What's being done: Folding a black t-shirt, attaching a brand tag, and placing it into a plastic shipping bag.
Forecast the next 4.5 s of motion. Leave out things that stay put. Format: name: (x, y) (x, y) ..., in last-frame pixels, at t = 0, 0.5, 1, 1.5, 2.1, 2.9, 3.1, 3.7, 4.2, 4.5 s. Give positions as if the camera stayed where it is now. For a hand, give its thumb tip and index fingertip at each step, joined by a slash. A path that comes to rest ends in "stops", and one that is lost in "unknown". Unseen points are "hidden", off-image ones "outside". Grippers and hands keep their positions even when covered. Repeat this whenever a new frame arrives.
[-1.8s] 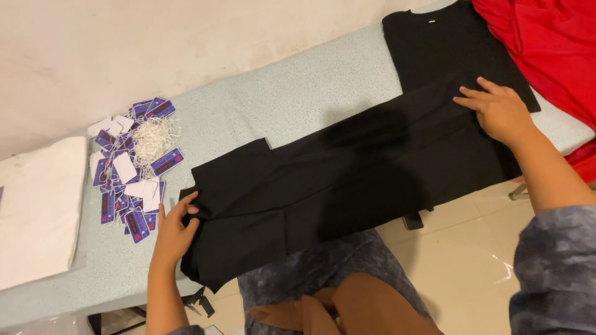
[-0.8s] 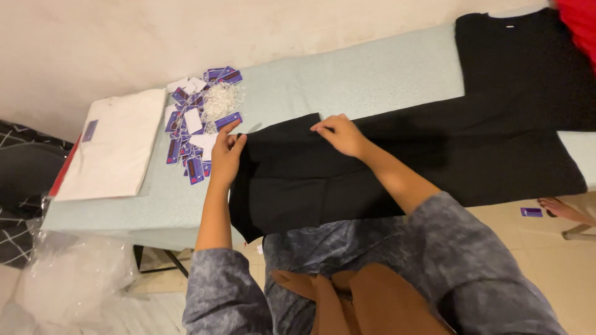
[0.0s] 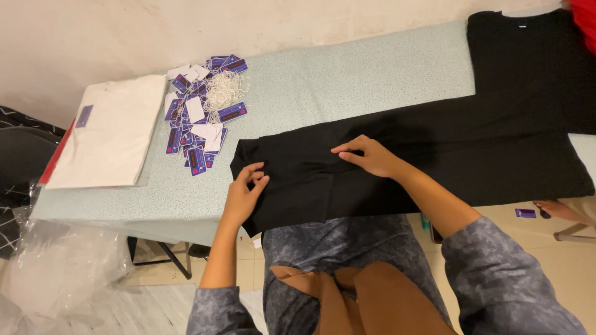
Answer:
black t-shirt: (405, 158) (407, 159) (407, 159) (405, 157) (399, 166) (398, 159) (404, 160) (395, 163) (394, 163) (394, 173)
left hand: (267, 178)/(263, 166) (257, 189)/(256, 180) (249, 138)/(246, 139) (233, 133)/(238, 131) (262, 129)/(262, 121) (346, 162)/(344, 162) (358, 147)/(359, 145) (379, 157)/(370, 125) (384, 150)/(378, 125) (434, 146)/(424, 119)
right hand: (342, 154)/(336, 151) (346, 156)/(344, 158) (343, 165)/(346, 143) (353, 161)/(351, 139) (481, 146)/(474, 131) (557, 133)/(553, 129) (560, 114)/(548, 105) (534, 126)/(559, 133) (558, 122)/(564, 116) (495, 121)/(497, 102)

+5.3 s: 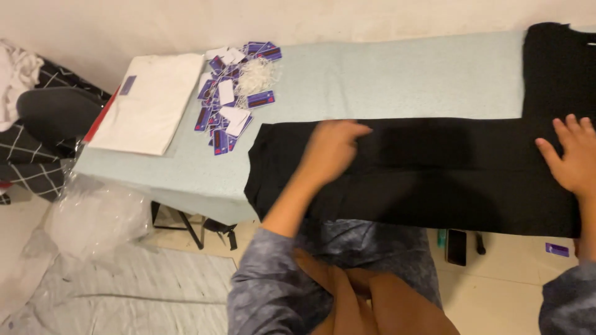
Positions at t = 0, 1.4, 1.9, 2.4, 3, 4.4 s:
black t-shirt: (414, 172) (414, 157) (416, 153) (418, 148) (414, 154) (416, 164)
left hand: (346, 146)/(368, 130) (258, 99)/(257, 102) (238, 172)/(236, 178) (248, 185)/(245, 190) (246, 187)/(240, 199) (240, 192)/(233, 183)

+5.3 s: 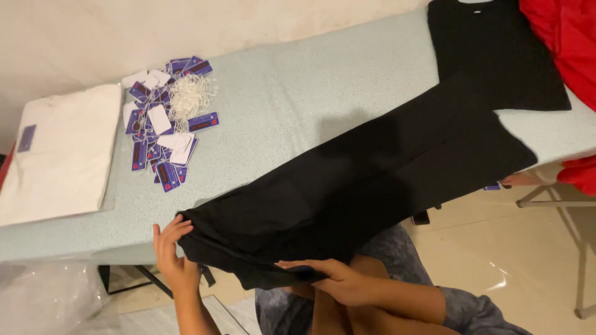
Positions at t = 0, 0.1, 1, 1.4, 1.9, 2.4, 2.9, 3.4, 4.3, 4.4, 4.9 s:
black t-shirt: (363, 181) (366, 179) (435, 166) (340, 164) (327, 157) (328, 153) (314, 142) (309, 135) (319, 141) stops
left hand: (188, 236)/(191, 231) (188, 224)/(192, 219) (391, 132)/(376, 128) (274, 153)/(264, 152) (248, 118)/(245, 120) (300, 118)/(285, 107) (286, 102)/(259, 95) (279, 98)/(257, 91) (321, 177)/(297, 156) (308, 178)/(286, 158) (309, 180)/(288, 153)
right hand: (307, 279)/(283, 266) (313, 270)/(294, 255) (496, 163)/(490, 159) (359, 95)/(357, 90) (341, 89)/(345, 84) (323, 105)/(334, 82) (308, 107)/(321, 81) (309, 98)/(316, 71) (334, 158)/(339, 131) (337, 158)/(343, 131) (359, 170)/(371, 143)

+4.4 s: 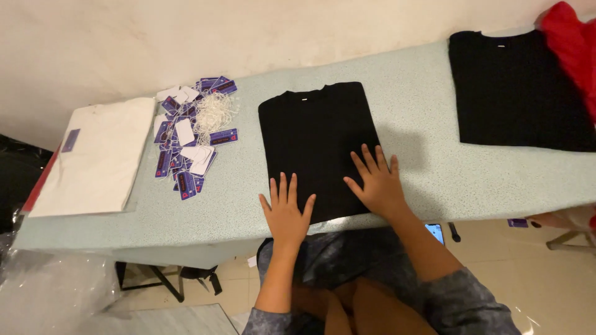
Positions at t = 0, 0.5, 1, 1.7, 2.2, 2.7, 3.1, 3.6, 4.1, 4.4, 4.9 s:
purple brand tag: (186, 185) (186, 185) (186, 185) (181, 188) (216, 130) (310, 133) (309, 138) (297, 135) (218, 175) (234, 188) (234, 188)
left hand: (315, 196)/(295, 176) (315, 198)/(297, 171) (320, 217)/(302, 190) (192, 190)/(167, 188) (215, 130)/(214, 126) (313, 130)/(309, 131) (307, 127)/(305, 120) (290, 126)/(288, 119) (208, 168)/(201, 162) (189, 188)/(179, 175) (178, 195)/(175, 197)
right hand: (345, 179)/(353, 153) (366, 193)/(379, 167) (298, 149)/(304, 126) (300, 149)/(302, 129) (304, 148)/(304, 128) (319, 123)/(315, 119) (316, 127)/(314, 128) stops

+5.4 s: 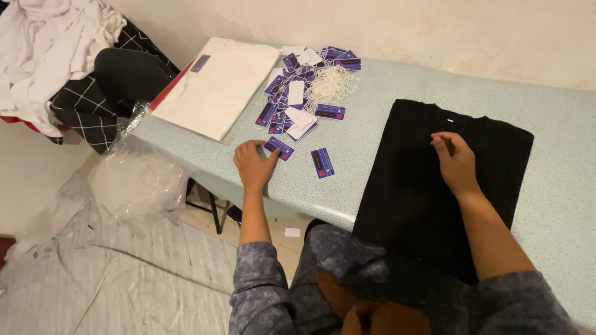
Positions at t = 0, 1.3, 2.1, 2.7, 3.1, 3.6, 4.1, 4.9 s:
purple brand tag with string: (278, 149) (446, 135) (435, 138) (430, 131) (429, 130) (432, 173) (450, 177) (441, 177)
left hand: (280, 151)/(263, 145) (448, 133)/(448, 123) (433, 135)/(439, 127) (427, 128)/(432, 119) (425, 128)/(429, 111) (439, 166)/(441, 156) (435, 167)/(428, 163) (443, 176)/(439, 150)
right hand: (437, 136)/(434, 135) (462, 126)/(450, 123) (465, 130)/(456, 131) (468, 133)/(463, 128) (478, 129)/(475, 124) (468, 134)/(467, 129) (449, 138)/(450, 134) (448, 144)/(449, 135)

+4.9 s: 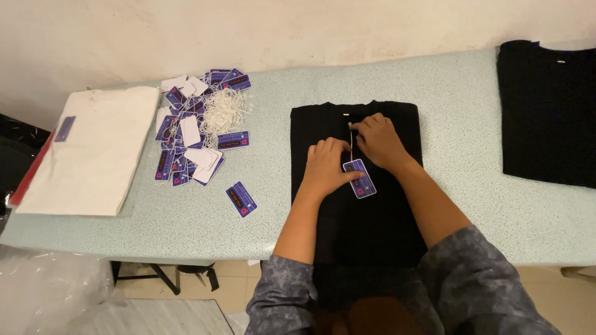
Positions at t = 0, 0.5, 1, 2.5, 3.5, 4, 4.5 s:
purple brand tag with string: (359, 179) (358, 183) (359, 184) (376, 163) stops
left hand: (361, 177)/(348, 152) (362, 184)/(345, 137) (362, 184)/(345, 131) (338, 119)/(323, 105) (364, 174)/(342, 148) (196, 314)/(186, 312) outside
right hand: (358, 138)/(355, 129) (355, 141)/(355, 136) (354, 136)/(353, 133) (375, 100)/(392, 79) (413, 170)/(427, 150) (426, 176)/(439, 154) (302, 254)/(290, 241)

